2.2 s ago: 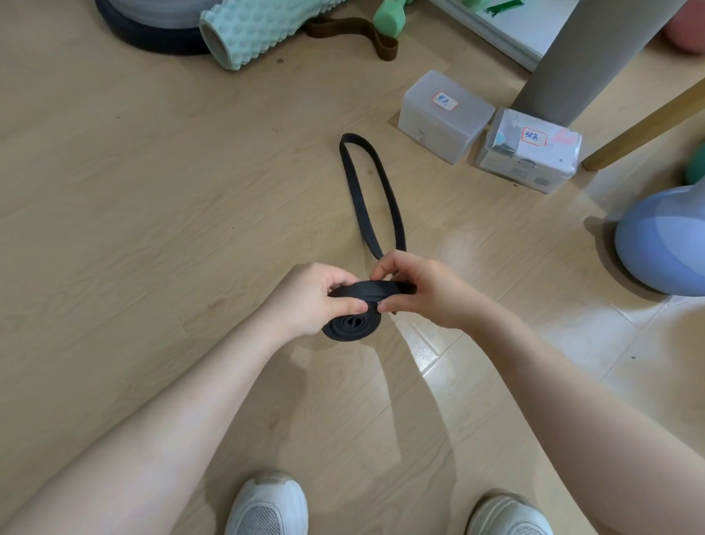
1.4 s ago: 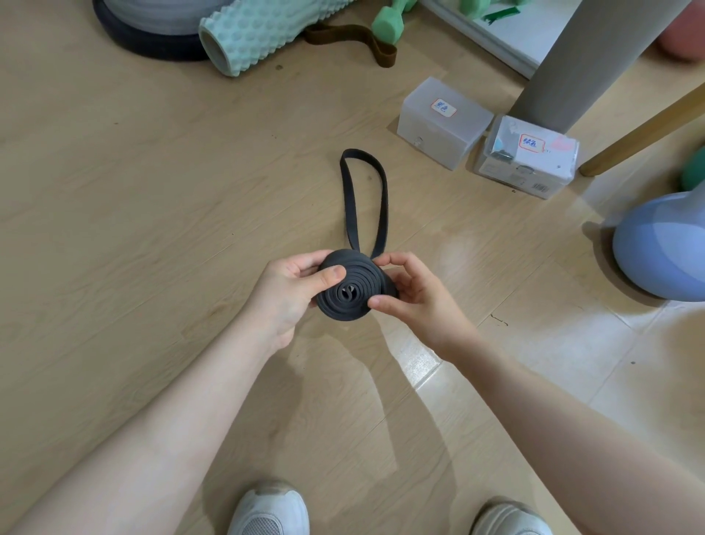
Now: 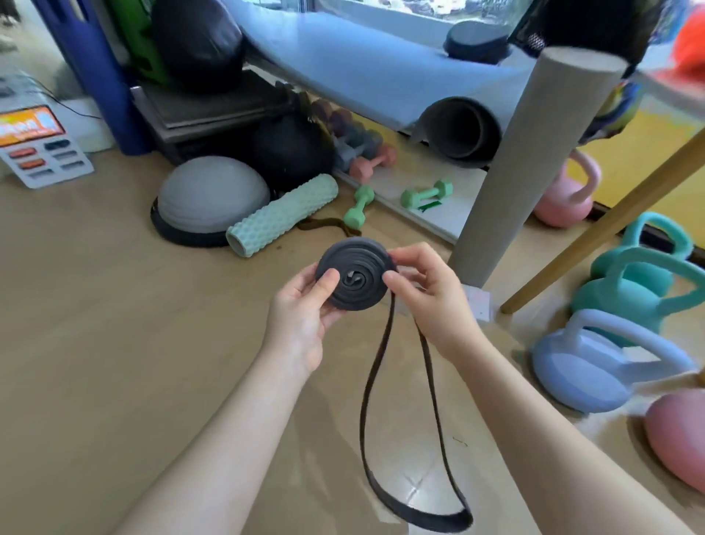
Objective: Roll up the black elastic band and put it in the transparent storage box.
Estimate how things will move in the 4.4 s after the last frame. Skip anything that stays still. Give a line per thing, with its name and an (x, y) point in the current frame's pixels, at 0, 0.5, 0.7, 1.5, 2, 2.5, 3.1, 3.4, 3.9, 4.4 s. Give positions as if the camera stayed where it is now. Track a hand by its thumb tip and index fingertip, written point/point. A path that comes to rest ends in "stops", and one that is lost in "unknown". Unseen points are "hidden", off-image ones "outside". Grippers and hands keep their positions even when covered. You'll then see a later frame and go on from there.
black elastic band: (355, 277) (399, 334) (398, 340) (416, 344) (433, 339) (434, 343) (456, 357) (449, 377) (446, 355) (436, 386)
left hand: (335, 270)/(334, 258) (384, 327)/(383, 294) (391, 330)/(400, 308) (404, 340)/(407, 312) (424, 330)/(429, 306) (418, 339)/(413, 321) (446, 338)/(452, 327) (438, 361)/(439, 337) (442, 341)/(442, 317) (438, 368)/(447, 352)
right hand: (384, 272)/(385, 260) (401, 314)/(380, 298) (400, 322)/(383, 303) (420, 335)/(427, 317) (445, 334)/(455, 308) (454, 336)/(451, 311) (468, 353)/(473, 329) (463, 363)/(452, 339) (464, 354)/(475, 335) (444, 368)/(442, 348)

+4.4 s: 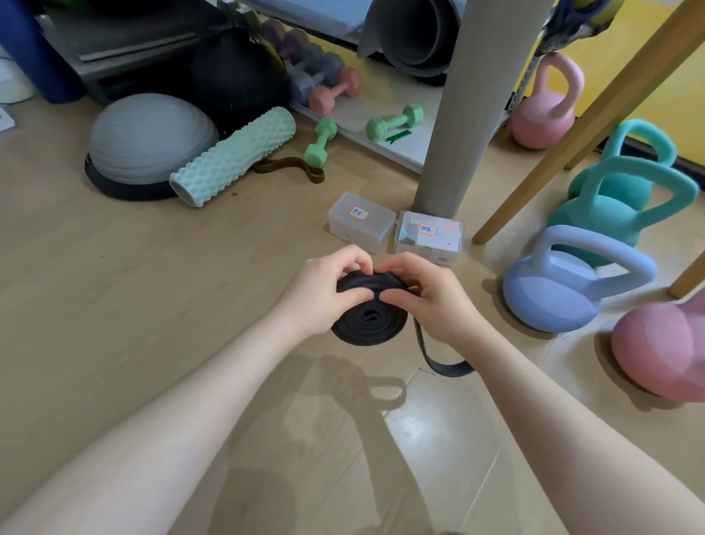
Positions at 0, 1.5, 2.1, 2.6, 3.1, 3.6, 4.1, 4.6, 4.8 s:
black elastic band: (370, 312) (393, 311) (421, 324) (426, 319) (428, 298) (432, 290) (421, 285) (349, 235) (328, 237)
left hand: (373, 293)/(377, 273) (366, 297)/(357, 288) (415, 307)/(414, 291) (412, 295)/(419, 271) (407, 280)/(406, 260) (410, 279)/(407, 263) (422, 271)/(427, 247) (348, 228)/(352, 207) (326, 229)/(332, 212)
right hand: (381, 292)/(377, 271) (405, 290)/(409, 273) (444, 290)/(448, 294) (448, 289)/(445, 290) (446, 286)/(453, 270) (446, 286)/(456, 266) (438, 272)/(436, 256) (363, 221)/(357, 206) (342, 222)/(340, 210)

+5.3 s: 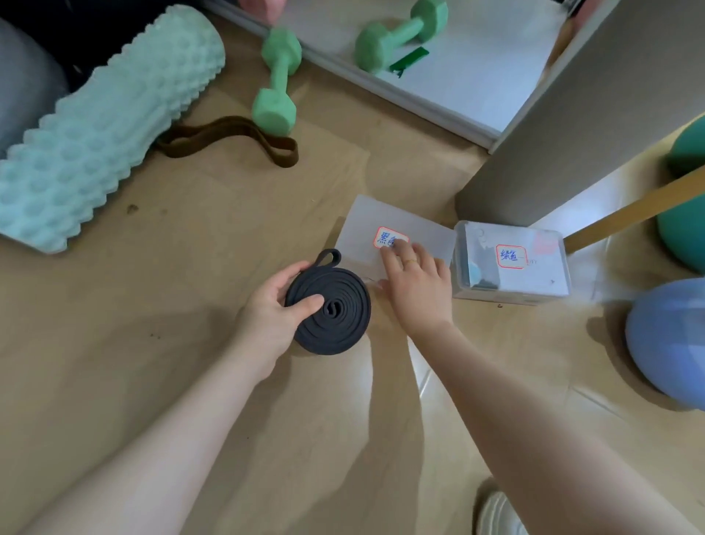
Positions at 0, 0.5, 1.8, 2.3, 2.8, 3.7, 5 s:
black elastic band: (331, 310) (346, 327) (375, 329) (380, 327) (384, 310) (390, 304) (388, 289)
transparent storage box with hinged lid: (391, 248) (390, 272) (388, 285) (392, 274) (395, 276) (402, 273) (404, 263)
left hand: (321, 297)/(313, 261) (334, 314)/(324, 279) (371, 310)/(378, 281) (380, 304)/(370, 279) (373, 316)/(359, 287) (358, 341)/(351, 318) (374, 309)/(376, 301)
right hand: (391, 293)/(393, 264) (398, 275)/(402, 260) (407, 259)/(403, 245) (381, 382)/(380, 280) (362, 345)/(401, 282) (400, 336)/(412, 304) (393, 314)/(407, 295)

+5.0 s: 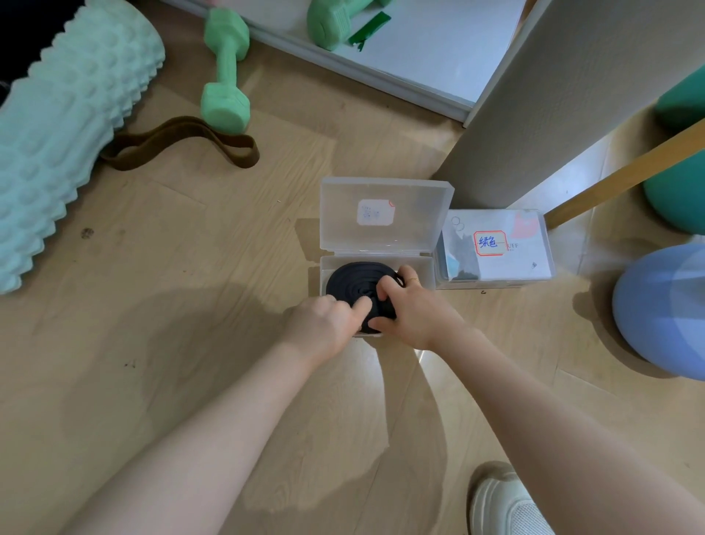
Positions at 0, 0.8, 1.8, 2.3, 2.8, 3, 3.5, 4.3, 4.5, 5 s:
black elastic band: (363, 291) (368, 296) (366, 308) (367, 311) (361, 285) (357, 277) (354, 266) (360, 275) (357, 265) (369, 260)
transparent storage box with hinged lid: (379, 261) (379, 262) (377, 290) (375, 283) (372, 271) (371, 275) (372, 271) (376, 275) (377, 268) (380, 263)
left hand: (351, 314)/(353, 304) (353, 332)/(346, 324) (339, 315)/(341, 306) (373, 331)/(328, 276) (363, 299)/(313, 228) (352, 283)/(315, 229) (352, 272)/(316, 227) (363, 288)/(322, 234) (358, 282)/(319, 228) (361, 265)/(326, 219)
right hand: (371, 317)/(384, 295) (424, 211)/(463, 178) (398, 315)/(385, 316) (390, 328)/(406, 280) (379, 306)/(371, 236) (379, 281)/(365, 235) (374, 259)/(362, 235) (382, 290)/(364, 223) (379, 279)/(356, 223) (384, 268)/(362, 229)

